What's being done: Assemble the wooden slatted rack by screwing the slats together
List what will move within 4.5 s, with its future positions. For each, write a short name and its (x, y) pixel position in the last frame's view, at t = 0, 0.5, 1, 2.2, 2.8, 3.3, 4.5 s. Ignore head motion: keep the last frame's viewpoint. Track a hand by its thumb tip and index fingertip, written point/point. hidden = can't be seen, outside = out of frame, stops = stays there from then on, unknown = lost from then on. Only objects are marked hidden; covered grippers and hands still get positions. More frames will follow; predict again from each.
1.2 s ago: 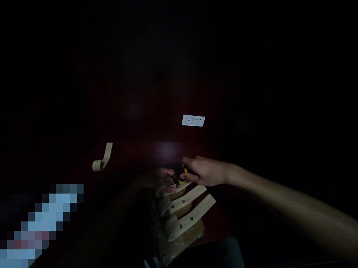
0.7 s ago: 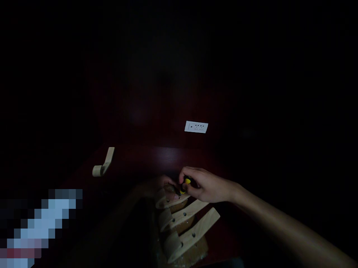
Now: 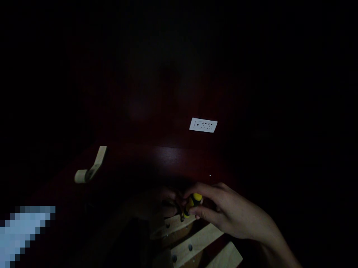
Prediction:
right hand: (192, 212)/(184, 203) (193, 210)/(186, 193) (201, 211)/(192, 197) (197, 216)/(197, 201) (198, 217)/(190, 200) (204, 212)/(192, 198) (203, 211)/(192, 197)

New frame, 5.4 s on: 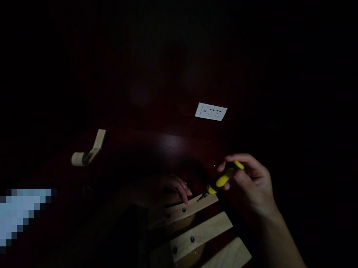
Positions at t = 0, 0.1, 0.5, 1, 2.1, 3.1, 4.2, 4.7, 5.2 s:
yellow and black screwdriver: (222, 179) (230, 176) (232, 187) (234, 201) (291, 263) (265, 247) (307, 236) (235, 195) (236, 206)
wooden rack with three slats: (186, 242) (187, 244) (187, 250) outside (202, 262) outside outside (189, 248) (188, 246)
left hand: (183, 198)/(189, 206) (185, 198)/(191, 205) (165, 161)/(172, 174) (171, 243)/(182, 211) (158, 240)/(180, 231) (158, 258)/(187, 249) (185, 217)/(180, 189) (175, 207)/(174, 194) (168, 221)/(175, 197)
right hand: (231, 172)/(227, 161) (243, 159)/(232, 152) (212, 168)/(205, 172) (220, 210)/(219, 204) (261, 250)/(261, 254) (244, 257)/(242, 242) (277, 233)/(262, 227) (219, 199)/(217, 198) (224, 217)/(208, 197)

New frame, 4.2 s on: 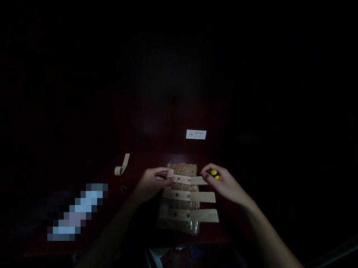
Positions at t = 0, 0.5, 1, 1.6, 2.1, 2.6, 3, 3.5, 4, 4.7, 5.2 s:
yellow and black screwdriver: (214, 174) (204, 177) (206, 183) (207, 174) (209, 166) (205, 168) (203, 170) (203, 171) (205, 165) (196, 167) (199, 168)
wooden rack with three slats: (182, 197) (181, 205) stops
left hand: (174, 178)/(173, 172) (172, 184)/(172, 182) (169, 191)/(172, 180) (166, 190)/(170, 179) (131, 158)/(129, 166) (117, 187)/(123, 188) (120, 187)/(124, 188) (141, 173)/(146, 170) (173, 164)/(174, 164) (147, 178)/(150, 179) (131, 167)/(130, 161)
right hand: (204, 174)/(202, 176) (195, 179)/(196, 180) (197, 187)/(192, 183) (210, 168)/(201, 171) (210, 155)/(212, 159) (207, 160)/(203, 164) (205, 161)/(202, 165) (205, 162)/(202, 165) (210, 157)/(205, 161) (193, 165)/(190, 164) (197, 165)/(192, 165)

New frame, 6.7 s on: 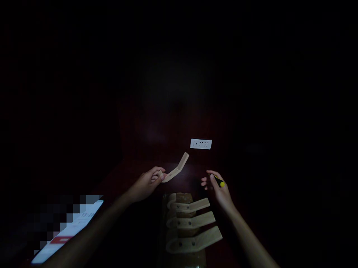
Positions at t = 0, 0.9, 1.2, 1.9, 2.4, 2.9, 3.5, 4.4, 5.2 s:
yellow and black screwdriver: (218, 181) (203, 176) (204, 178) (205, 178) (205, 179) (205, 178) (204, 181) (204, 179) (205, 176)
curved wooden hook slat: (175, 172) (184, 177) (181, 173) (181, 172) (182, 173) (182, 171) (182, 173) (182, 169) (185, 177)
left hand: (165, 176)/(165, 172) (173, 176)/(176, 176) (169, 181)/(172, 176) (169, 189)/(170, 186) (169, 190)/(171, 187) (168, 186)/(169, 183) (168, 186)/(170, 185) (168, 184)/(170, 181) (174, 197)/(178, 194)
right hand: (210, 175)/(207, 172) (196, 177)/(196, 175) (196, 177)/(197, 177) (199, 178)/(199, 179) (200, 179)/(199, 179) (199, 179)/(198, 179) (198, 183)/(197, 184) (200, 180)/(198, 179) (202, 177)/(202, 177)

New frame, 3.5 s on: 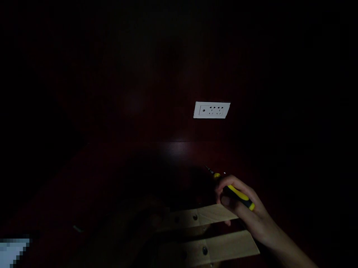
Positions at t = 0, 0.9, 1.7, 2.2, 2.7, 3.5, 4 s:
yellow and black screwdriver: (233, 191) (236, 188) (239, 183) (235, 182) (233, 179) stops
curved wooden hook slat: (193, 217) (194, 203) (200, 198) (200, 203) (202, 206) stops
left hand: (158, 209)/(163, 199) (157, 210)/(161, 196) (174, 231)/(180, 217) (161, 219)/(165, 206) (160, 217)/(167, 202) (173, 216)/(176, 208) (175, 217)/(178, 208)
right hand: (221, 196)/(218, 194) (226, 190)/(220, 184) (231, 186)/(228, 182) (230, 186)/(227, 182) (228, 182)/(225, 180) stops

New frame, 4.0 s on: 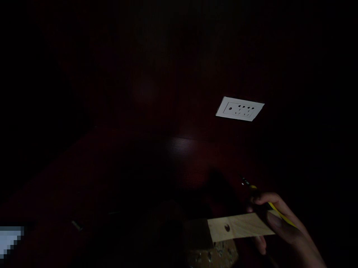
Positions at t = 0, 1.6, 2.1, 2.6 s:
yellow and black screwdriver: (271, 205) hidden hidden (267, 219)
curved wooden hook slat: (225, 228) (220, 244) (219, 245) (217, 248)
left hand: (192, 236)/(194, 222) outside/(184, 239) outside/(181, 238) unknown

